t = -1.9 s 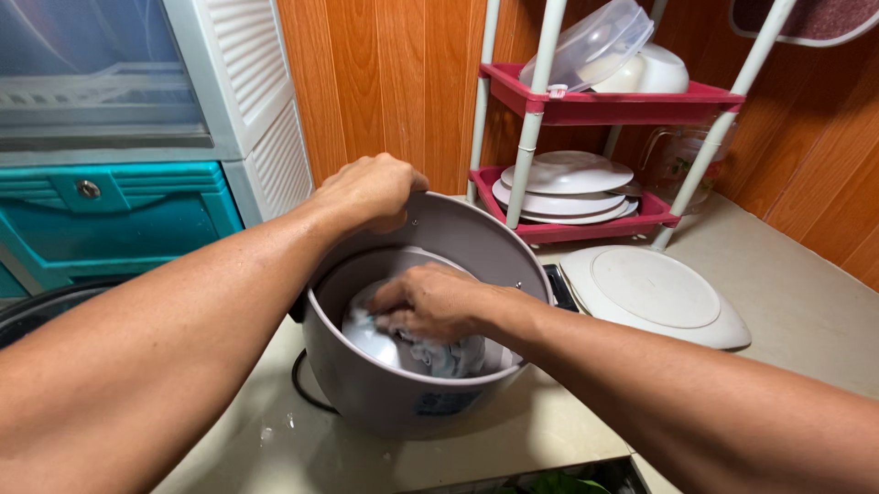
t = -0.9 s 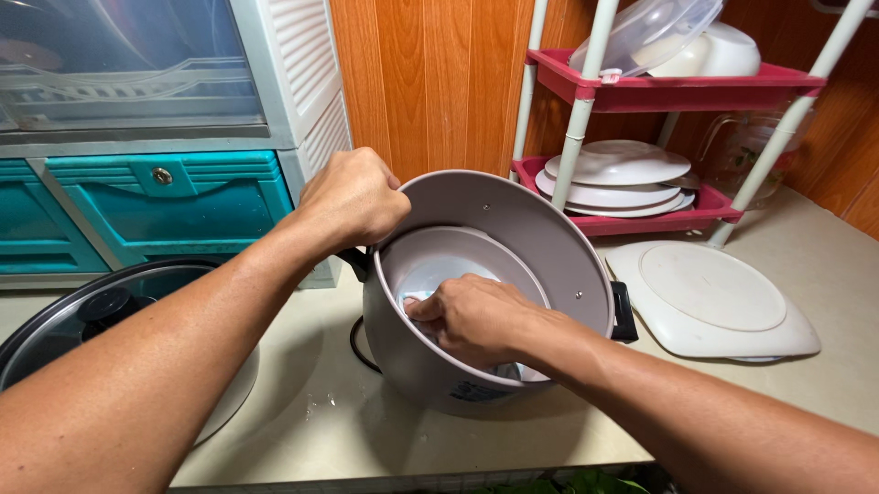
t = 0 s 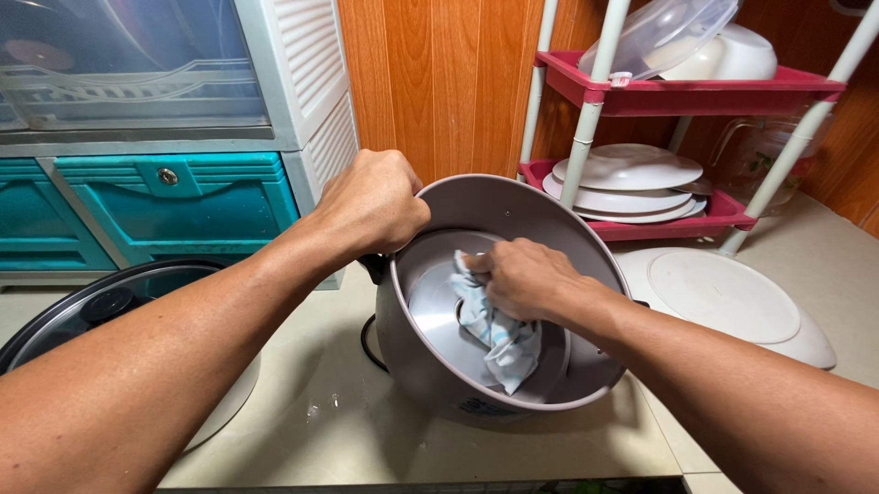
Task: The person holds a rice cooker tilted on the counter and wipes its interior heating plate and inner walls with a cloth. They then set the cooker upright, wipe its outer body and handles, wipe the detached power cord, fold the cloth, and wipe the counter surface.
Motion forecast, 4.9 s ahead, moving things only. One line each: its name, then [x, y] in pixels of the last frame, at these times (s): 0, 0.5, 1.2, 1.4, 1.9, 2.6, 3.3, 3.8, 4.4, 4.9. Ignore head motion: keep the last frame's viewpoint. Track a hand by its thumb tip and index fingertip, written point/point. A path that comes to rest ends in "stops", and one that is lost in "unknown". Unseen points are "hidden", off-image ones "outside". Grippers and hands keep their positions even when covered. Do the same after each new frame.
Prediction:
gray rice cooker: [500, 295] [503, 295] [503, 301] [506, 302] [504, 298] [498, 299] [502, 300] [508, 302] [508, 301] [511, 312]
white cloth with blue wavy stripes: [494, 327] [478, 356] [491, 346] [459, 327] [481, 361] [514, 364] [525, 364] [518, 369] [503, 333] [477, 284]
left hand: [405, 216]/[416, 221] [405, 216]/[416, 219] [409, 219]/[421, 217] [410, 218]/[417, 220] [409, 215]/[419, 217] [403, 214]/[408, 222] [412, 221]/[410, 227] [414, 225]/[413, 229] [418, 220]/[412, 227] [421, 224]/[422, 224]
right hand: [500, 283]/[464, 258] [451, 319]/[408, 304] [462, 326]/[451, 275] [468, 355]/[416, 342] [472, 348]/[426, 325] [510, 359]/[494, 368] [506, 334]/[510, 325] [506, 373]/[473, 347] [486, 385]/[546, 360] [519, 286]/[456, 264]

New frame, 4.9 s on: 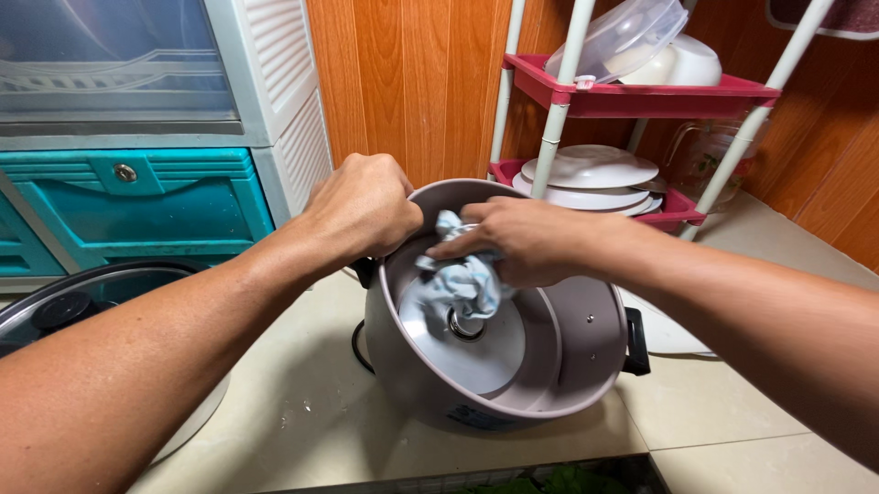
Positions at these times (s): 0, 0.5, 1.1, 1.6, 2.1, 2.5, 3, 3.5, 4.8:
gray rice cooker: [494, 305] [502, 307] [497, 312] [489, 318] [463, 319] [471, 316] [481, 315] stops
white cloth with blue wavy stripes: [460, 279] [480, 300] [510, 366] [420, 321] [462, 259] [489, 342] [465, 305] [455, 318] [443, 251]
left hand: [405, 218]/[406, 219] [400, 223]/[413, 217] [404, 225]/[415, 220] [380, 227]/[389, 229] [361, 247]/[366, 248] [355, 243]/[362, 255] [361, 238]/[373, 244] [355, 242]/[368, 253] [359, 248]/[370, 250]
right hand: [501, 280]/[439, 259] [500, 317]/[500, 293] [495, 361]/[511, 382] [464, 392]/[415, 369] [465, 293]/[455, 255] [474, 350]/[491, 344] [416, 285]/[422, 270] [424, 306]/[422, 305] [459, 279]/[476, 264]

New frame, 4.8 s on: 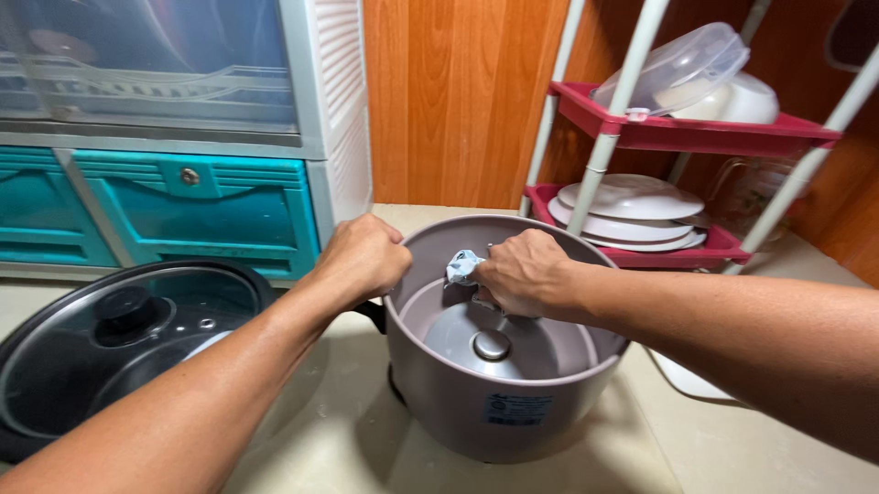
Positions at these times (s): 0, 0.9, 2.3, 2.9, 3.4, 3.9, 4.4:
gray rice cooker: [504, 338] [494, 341] [505, 338] [505, 338] [496, 324] [496, 298] [453, 207]
white cloth with blue wavy stripes: [467, 272] [430, 321] [506, 239] [429, 194] [346, 252] [367, 293] [321, 232]
black power cord: [393, 386] [393, 386] [393, 386] [393, 386] [393, 386] [393, 386] [441, 381]
left hand: [387, 265]/[397, 268] [391, 270]/[397, 276] [477, 179]/[480, 196] [422, 149]/[437, 155] [367, 212]/[367, 211] [395, 248]/[388, 256] [336, 164]/[333, 171]
right hand: [481, 300]/[498, 286] [447, 358]/[417, 332] [550, 150]/[531, 156] [558, 161]/[579, 152] [604, 233]/[571, 273] [573, 218]/[567, 234] [529, 289]/[485, 309]

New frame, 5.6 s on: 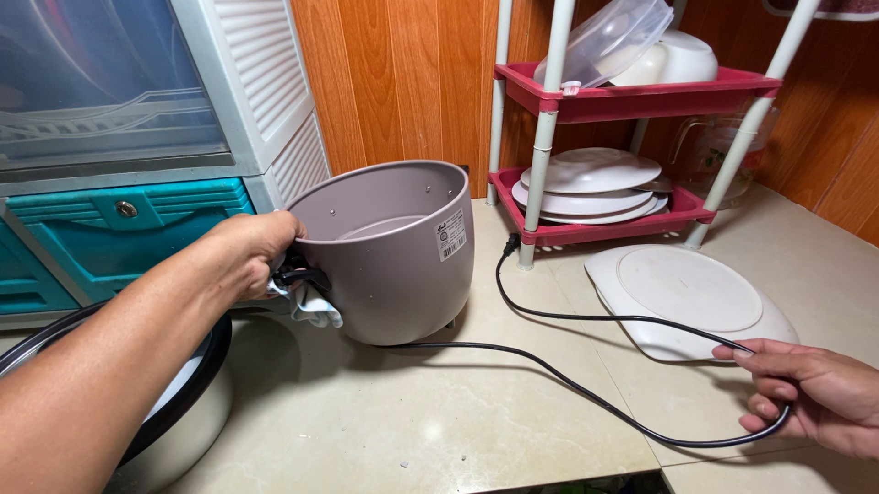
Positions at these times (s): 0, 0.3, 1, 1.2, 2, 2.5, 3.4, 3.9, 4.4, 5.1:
gray rice cooker: [385, 254] [390, 262] [395, 263] [395, 263] [397, 251] [373, 248] [404, 254] [403, 246] [408, 241] [382, 257]
white cloth with blue wavy stripes: [308, 299] [318, 309] [227, 201] [405, 214] [455, 276] [386, 408] [442, 320] [507, 279] [399, 248] [276, 299]
black power cord: [646, 425] [643, 426] [536, 370] stops
left hand: [311, 238]/[313, 240] [321, 247]/[323, 253] [264, 199]/[243, 209] [491, 270]/[441, 233] [374, 331]/[366, 261] [477, 292]/[438, 266] [395, 277]/[383, 253] [319, 194]/[331, 175] [330, 235]/[334, 227] [261, 251]/[294, 260]
right hand: [745, 351]/[728, 359] [727, 350]/[730, 364] [537, 259]/[546, 238] [543, 263]/[491, 252] [438, 287]/[474, 247] [411, 340]/[393, 344] [468, 279]/[473, 271] [519, 259]/[526, 232] [330, 293]/[380, 230] [371, 207]/[380, 199]

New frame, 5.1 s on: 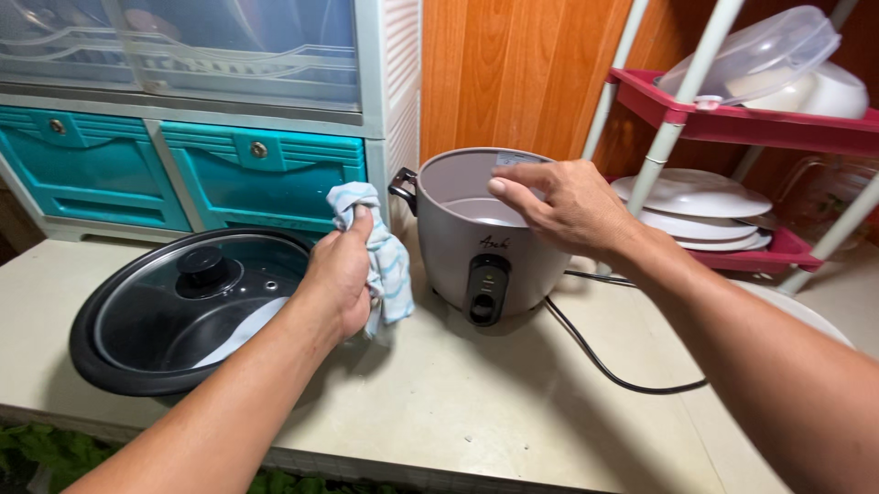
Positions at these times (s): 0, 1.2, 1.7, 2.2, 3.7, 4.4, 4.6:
gray rice cooker: [492, 236] [511, 220] [512, 226] [529, 245] stops
white cloth with blue wavy stripes: [376, 258] [493, 243] [485, 302] [445, 345] [459, 331] [358, 398] [403, 430]
black power cord: [607, 373] [607, 373] [607, 373] [607, 373] [631, 447] [638, 406] [618, 337]
left hand: [372, 211]/[398, 225] [560, 323]/[504, 247] [494, 353]/[506, 341] [474, 304]/[461, 306] [463, 234]/[454, 243] [406, 365]/[445, 365] [414, 341]/[451, 360]
right hand: [499, 187]/[499, 181] [533, 196]/[569, 243] [536, 196]/[568, 243] [590, 259]/[611, 223] [688, 452]/[674, 452] [546, 393]/[552, 398] [614, 324]/[602, 345]

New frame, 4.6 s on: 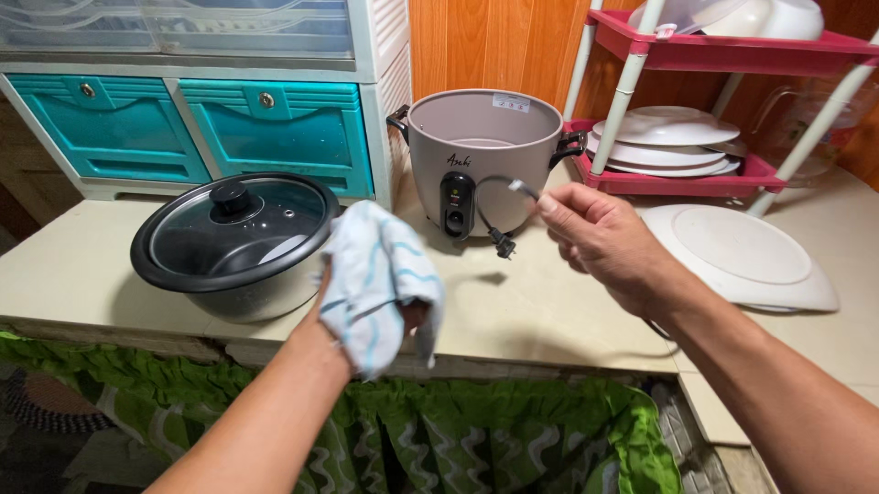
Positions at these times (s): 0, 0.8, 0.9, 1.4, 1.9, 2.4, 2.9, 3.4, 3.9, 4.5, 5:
white cloth with blue wavy stripes: [379, 285] [432, 238] [438, 242] [456, 253] [472, 291] [508, 311] [520, 272] [517, 286] [509, 245] stops
black power cord: [538, 203] [567, 289] [566, 305] [590, 378] [630, 377] [640, 371] [584, 393] [607, 355] [589, 405] [588, 404] [574, 392]
left hand: [386, 222]/[413, 230] [451, 186]/[439, 197] [453, 183]/[436, 199] [459, 159]/[492, 178] [491, 206]/[512, 222] [536, 235]/[560, 256] [558, 241]/[559, 252] [551, 191]/[572, 248] [533, 183]/[546, 183] [514, 209]/[531, 205] [536, 229]/[546, 223]
right hand: [546, 205]/[538, 225] [560, 259]/[546, 256] [626, 256]/[606, 260] [830, 401]/outside [801, 371]/[788, 366] [620, 218]/[581, 224] [569, 198]/[557, 185] [637, 128]/[603, 119] [569, 185]/[552, 137] [575, 169]/[561, 143] [562, 219]/[537, 159]

